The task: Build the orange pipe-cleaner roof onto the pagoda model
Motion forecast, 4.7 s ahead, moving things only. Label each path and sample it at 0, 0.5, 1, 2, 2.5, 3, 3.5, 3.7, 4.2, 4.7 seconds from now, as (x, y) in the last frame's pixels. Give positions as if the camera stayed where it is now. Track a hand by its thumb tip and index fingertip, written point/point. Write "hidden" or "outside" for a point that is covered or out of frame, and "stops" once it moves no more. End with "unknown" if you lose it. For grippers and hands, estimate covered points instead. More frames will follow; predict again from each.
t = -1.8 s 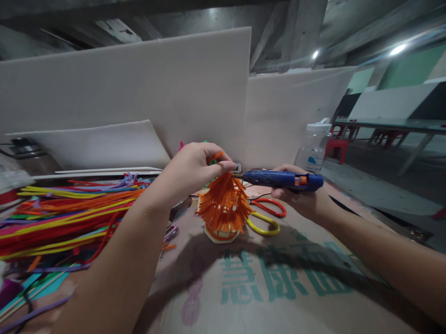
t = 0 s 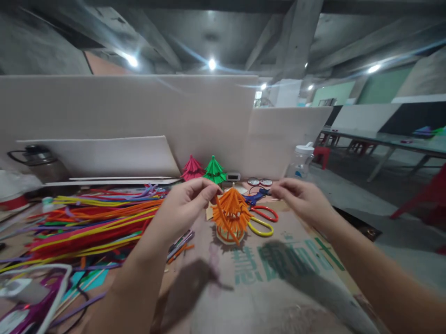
blue hot glue gun: (256, 197) (256, 197) (244, 195) (252, 184) (256, 183) stops
short orange pipe-cleaner piece: (222, 212) (244, 217) (234, 195) (245, 200) (250, 202) (245, 202) stops
left hand: (220, 185)/(219, 195) (242, 187)/(237, 195) (222, 165)/(224, 172) unknown
right hand: (273, 188)/(272, 195) (266, 200)/(262, 202) (252, 197)/(248, 193) (259, 184)/(259, 182) (249, 207)/(251, 218) (251, 207)/(258, 217) (247, 208)/(253, 216) (247, 206)/(244, 205) (244, 200)/(238, 197) (242, 201)/(233, 194)

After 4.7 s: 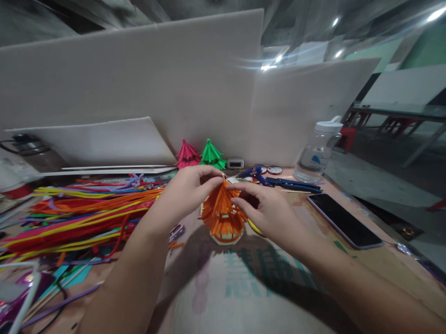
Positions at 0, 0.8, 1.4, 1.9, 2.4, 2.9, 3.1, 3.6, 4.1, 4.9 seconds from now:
orange pipe-cleaner pagoda: (224, 212) (224, 213) (223, 213) (226, 214) (226, 214) (228, 215) (230, 215) (233, 215) (233, 215) (240, 214)
short orange pipe-cleaner piece: (233, 201) (235, 213) (235, 213) (235, 215) (234, 214) (236, 216) stops
left hand: (224, 179)/(227, 181) (228, 181)/(227, 184) (227, 182)/(226, 184) (226, 179)/(228, 182) (224, 186)/(223, 177) (228, 191)/(229, 185) (231, 192)/(230, 187) (239, 200)/(232, 187) (238, 206)/(234, 189) (219, 178)/(219, 180)
right hand: (234, 198)/(224, 189) (230, 220)/(239, 224) (230, 218)/(239, 223) (250, 201)/(251, 208) (232, 182)/(226, 179) (233, 186)/(228, 186) (234, 186)/(230, 186) (235, 182)/(232, 185) (236, 186)/(232, 186) (246, 187)/(244, 193)

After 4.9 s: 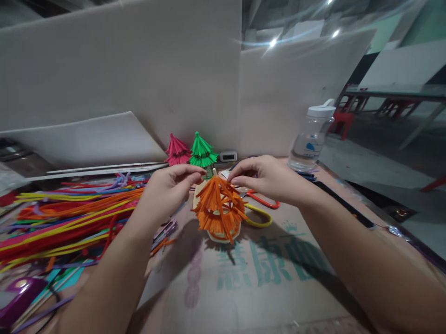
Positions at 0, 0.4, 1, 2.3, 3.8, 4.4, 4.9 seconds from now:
short orange pipe-cleaner piece: (222, 213) (222, 213) (222, 213) (222, 213) (227, 219) stops
left hand: (203, 173)/(205, 175) (204, 173)/(206, 167) (205, 191)/(241, 192) (210, 170)/(212, 166) (218, 179)/(220, 179) stops
right hand: (231, 181)/(230, 187) (240, 172)/(237, 175) (250, 180)/(239, 188) (238, 174)/(236, 182) (233, 184)/(235, 194) (232, 199)/(230, 203) (228, 206)/(230, 204)

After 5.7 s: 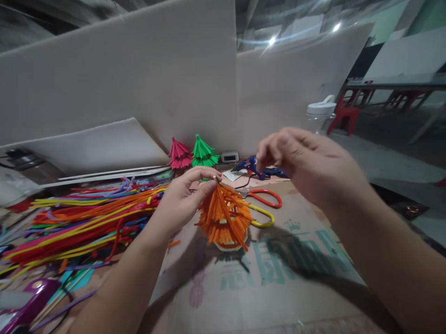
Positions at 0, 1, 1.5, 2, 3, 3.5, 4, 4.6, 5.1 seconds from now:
short orange pipe-cleaner piece: (231, 221) (208, 214) (206, 243) (208, 228) (203, 229) (199, 236) (200, 229) (201, 216) (198, 217)
left hand: (219, 181)/(220, 182) (213, 179)/(218, 168) (217, 195)/(219, 202) (212, 210)/(218, 208) (217, 215)/(220, 209) (217, 215)/(217, 216) (210, 225)/(217, 220) (177, 220)/(181, 255) (221, 218)/(221, 216)
right hand: (272, 136)/(279, 164) (248, 177)/(265, 194) (245, 191)/(237, 196) (240, 196)/(231, 184) (241, 202)/(233, 192) (241, 204)/(235, 194) (239, 209)/(235, 197) (239, 208)/(235, 198) (238, 210)/(236, 200)

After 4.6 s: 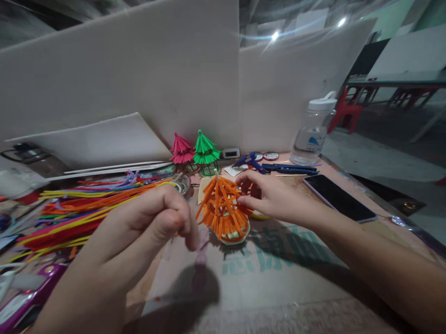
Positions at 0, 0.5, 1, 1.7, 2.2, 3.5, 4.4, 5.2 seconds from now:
short orange pipe-cleaner piece: (205, 199) (201, 204) (199, 206) hidden hidden hidden hidden hidden
left hand: (184, 202)/(188, 232) (222, 207)/(223, 206) (207, 195)/(205, 201) (225, 199)/(228, 201) (217, 198)/(214, 207) (219, 200)/(220, 204) (227, 203)/(226, 217) (214, 195)/(213, 213)
right hand: (240, 199)/(236, 189) (238, 200)/(237, 192) (238, 201)/(236, 191) (236, 195)/(229, 195) (234, 195)/(233, 202) (231, 201)/(227, 199) (239, 199)/(234, 201) (239, 206)/(235, 189)

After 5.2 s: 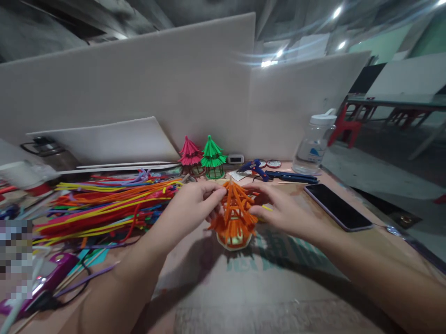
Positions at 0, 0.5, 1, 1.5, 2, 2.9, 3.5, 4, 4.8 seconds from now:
orange pipe-cleaner pagoda: (233, 216) (220, 219) (220, 219) (221, 219) (219, 220) (221, 218) (221, 213) (221, 214) (226, 215)
short orange pipe-cleaner piece: hidden (202, 221) (202, 221) (202, 222) (218, 227) (221, 214) (218, 217) (225, 217) (240, 208)
left hand: (227, 192)/(224, 209) (199, 178)/(198, 177) (192, 168)/(199, 166) (221, 184)/(229, 179) (222, 184)/(221, 186) (223, 182)/(220, 188) (219, 178)/(220, 181) (221, 181)/(219, 183) (227, 183)/(223, 186)
right hand: (247, 205)/(243, 190) (240, 197)/(237, 189) (242, 244)/(244, 230) (289, 210)/(289, 220) (304, 234)/(311, 237) (228, 218)/(221, 216) (268, 200)/(262, 197) (238, 205)/(241, 216) (233, 213)/(240, 221)

